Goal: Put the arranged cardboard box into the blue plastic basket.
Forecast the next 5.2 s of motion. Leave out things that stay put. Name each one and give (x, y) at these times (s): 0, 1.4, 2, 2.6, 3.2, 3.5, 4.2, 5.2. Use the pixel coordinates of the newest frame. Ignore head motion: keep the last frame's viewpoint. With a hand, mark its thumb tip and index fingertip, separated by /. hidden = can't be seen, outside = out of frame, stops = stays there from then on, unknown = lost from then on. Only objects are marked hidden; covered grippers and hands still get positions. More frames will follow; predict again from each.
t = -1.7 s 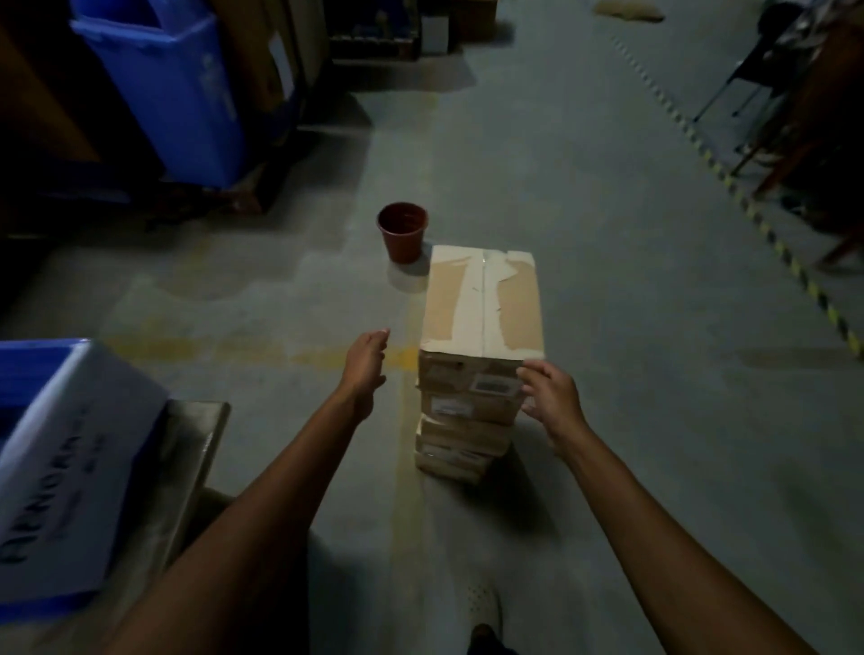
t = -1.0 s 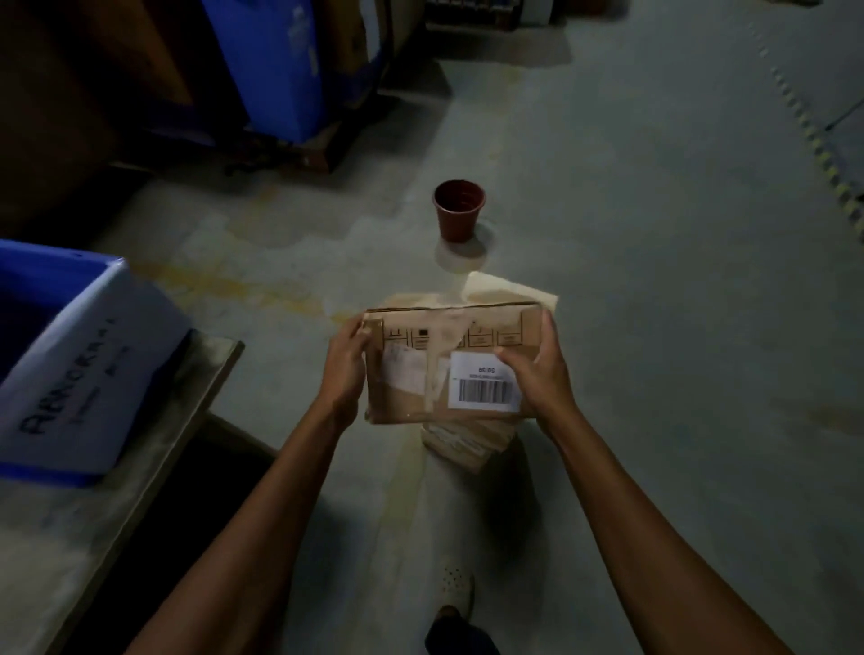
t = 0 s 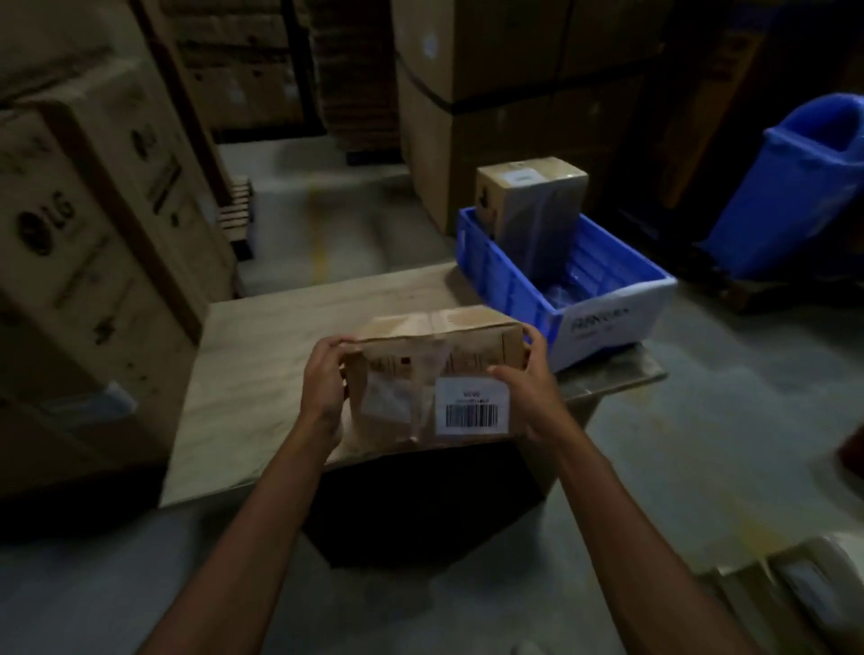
taped cardboard box with torn hole: (432, 380) (351, 310) (327, 310) (333, 299) (334, 304) (334, 307) (336, 321) (346, 341)
left hand: (354, 353)/(359, 344) (303, 350)/(301, 336) (279, 334)/(260, 340) (320, 348)/(319, 336) (330, 329)/(330, 326) (332, 333)/(328, 321) (335, 328)/(326, 308) (328, 306)/(325, 294)
right hand: (493, 373)/(513, 330) (380, 353)/(397, 332) (348, 345)/(353, 326) (354, 338)/(360, 329) (343, 334)/(353, 334) (339, 333)/(352, 321) (342, 332)/(357, 313) (343, 318)/(356, 293)

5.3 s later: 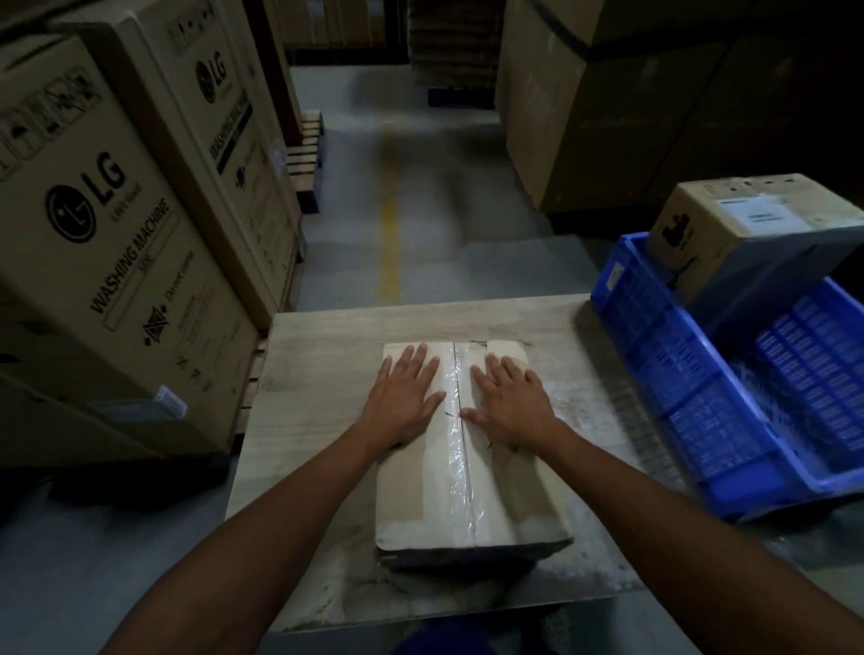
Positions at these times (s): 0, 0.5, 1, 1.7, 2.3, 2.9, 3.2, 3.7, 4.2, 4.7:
taped cardboard box with torn hole: (464, 452) (468, 448) (460, 366) (458, 370) (455, 374) (453, 376) (458, 381) (460, 391) (444, 418) (446, 414)
left hand: (443, 390)/(433, 356) (392, 350)/(382, 365) (382, 314)/(369, 302) (435, 384)/(423, 352) (450, 359)/(438, 324) (427, 330)/(426, 312) (395, 319)/(363, 304) (340, 353)/(364, 355) (390, 464)/(369, 439) (441, 496)/(433, 452)
right hand: (461, 405)/(475, 360) (520, 357)/(546, 351) (541, 312)/(551, 314) (481, 383)/(485, 353) (468, 356)/(476, 323) (465, 332)/(479, 309) (524, 317)/(562, 312) (573, 325)/(538, 345) (510, 440)/(526, 444) (460, 489)/(463, 458)

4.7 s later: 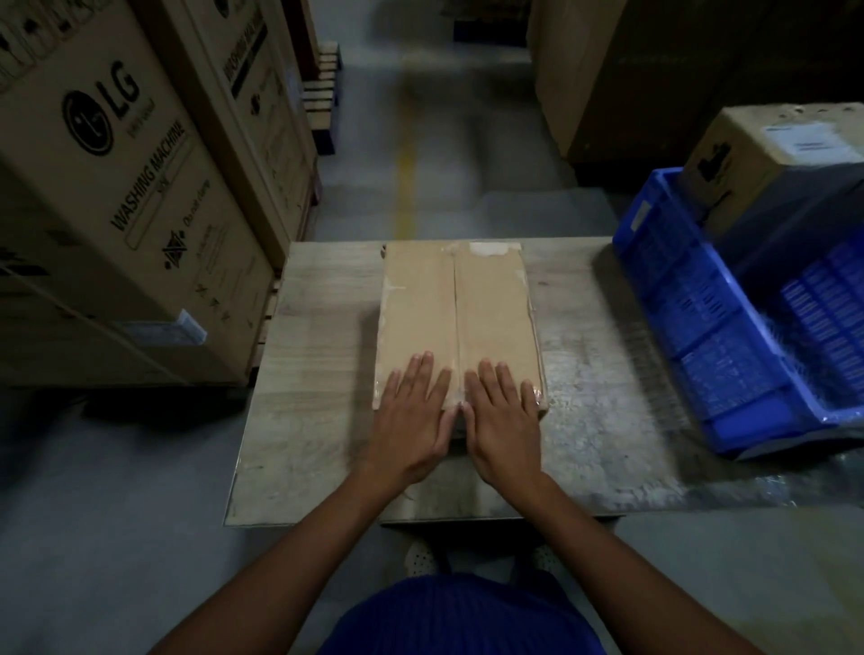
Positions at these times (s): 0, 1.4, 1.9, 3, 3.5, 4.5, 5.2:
taped cardboard box with torn hole: (458, 332) (456, 337) (457, 336) (457, 307) (443, 284) stops
left hand: (449, 405)/(444, 368) (440, 328)/(437, 298) (434, 290)/(427, 265) (346, 180)/(362, 221) (352, 268)/(336, 250) (430, 254)/(423, 230) (422, 230)/(403, 209)
right hand: (468, 400)/(472, 377) (460, 333)/(474, 303) (469, 301)/(476, 277) (534, 225)/(535, 240) (531, 268)/(540, 275) (467, 268)/(464, 247) (459, 251)/(464, 228)

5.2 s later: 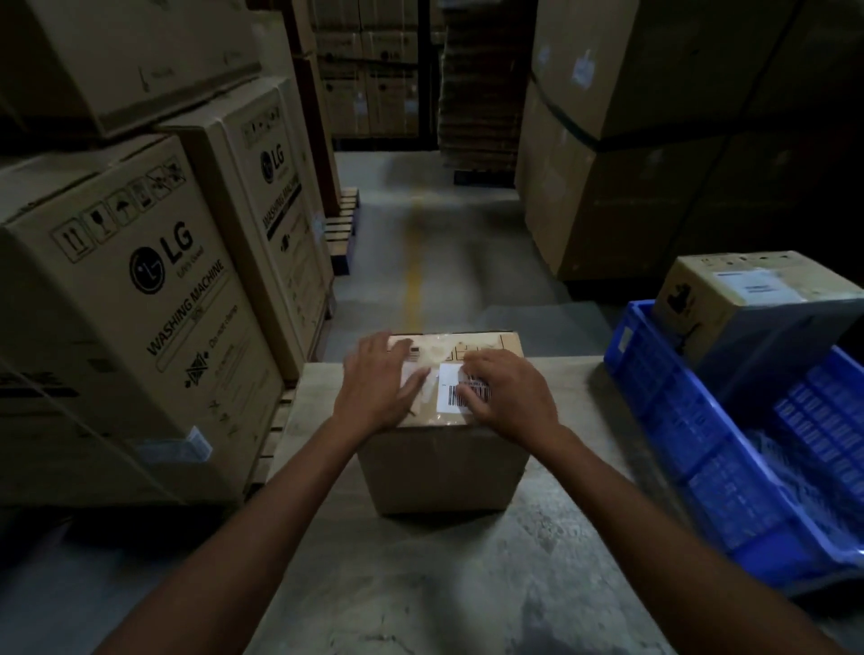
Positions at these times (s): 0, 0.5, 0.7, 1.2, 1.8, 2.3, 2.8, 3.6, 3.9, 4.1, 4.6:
taped cardboard box with torn hole: (443, 421) (451, 433) (454, 434) (454, 444) (499, 427) (468, 437) (464, 435) (468, 485) stops
left hand: (425, 367)/(408, 347) (369, 378)/(370, 370) (391, 420)/(385, 438) (435, 505)/(433, 480) (432, 450)/(431, 456) (408, 444)/(424, 438) (456, 477)/(451, 465) (467, 463)/(464, 455) (465, 464)/(462, 447) (463, 452)/(460, 452) (457, 433)/(425, 370)
right hand: (458, 387)/(462, 365) (519, 397)/(529, 385) (531, 419)/(538, 435) (485, 492)/(529, 452) (481, 444)/(514, 404) (438, 487)/(448, 472) (470, 486)/(476, 461) (470, 460)/(476, 457) (468, 464)/(465, 467) (475, 463)/(466, 464) (475, 416)/(508, 375)

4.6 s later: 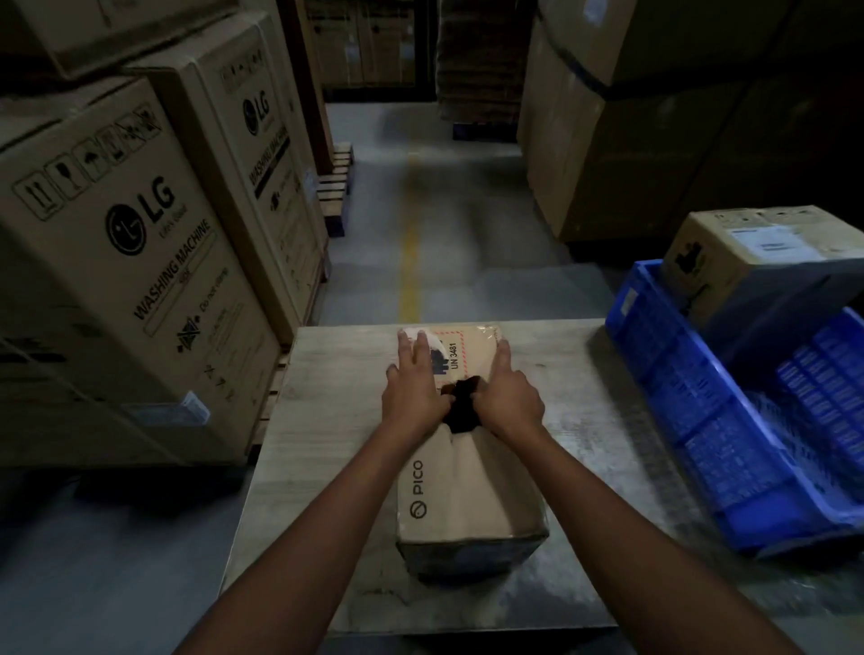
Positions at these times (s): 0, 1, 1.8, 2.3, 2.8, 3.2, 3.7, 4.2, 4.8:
taped cardboard box with torn hole: (466, 450) (461, 454) (444, 411) (446, 368) (446, 430) stops
left hand: (453, 398)/(420, 333) (410, 328)/(426, 350) (363, 364)/(400, 380) (370, 333)/(416, 343) (374, 390)/(409, 402) (389, 410)/(400, 407) (435, 518)/(433, 471) (435, 465)/(433, 438) (443, 432)/(434, 386)
right hand: (472, 380)/(506, 338) (504, 343)/(501, 361) (526, 367)/(493, 395) (529, 334)/(484, 360) (518, 392)/(483, 421) (497, 406)/(494, 406) (467, 501)/(458, 482) (458, 462)/(462, 441) (454, 426)/(457, 395)

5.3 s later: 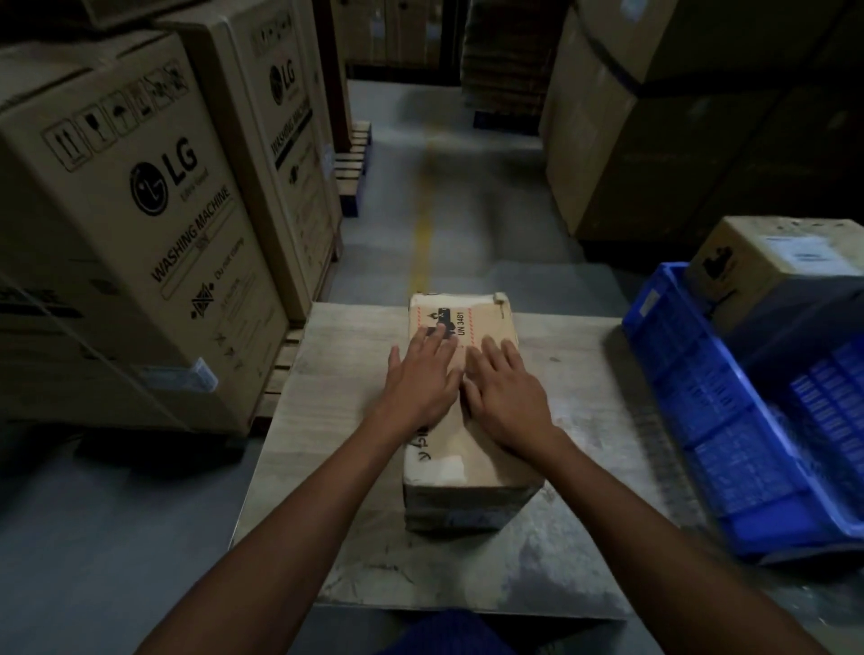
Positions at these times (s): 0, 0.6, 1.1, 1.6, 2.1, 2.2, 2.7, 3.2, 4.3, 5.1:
taped cardboard box with torn hole: (467, 409) (469, 411) (467, 410) (470, 372) (447, 398) (440, 396) (422, 391) (556, 340) outside outside
left hand: (458, 361)/(452, 331) (432, 358)/(436, 361) (408, 390)/(432, 407) (379, 296)/(420, 312) (370, 311)/(385, 353) (356, 310)/(376, 351) (313, 346)/(333, 356) (483, 284)/(501, 283) outside (855, 334)/(832, 288)
right hand: (465, 375)/(475, 345) (488, 367)/(512, 350) (539, 358)/(491, 392) (559, 312)/(519, 328) (548, 336)/(510, 361) (552, 329)/(526, 348) (523, 343)/(508, 351) (657, 299)/(657, 306) outside outside

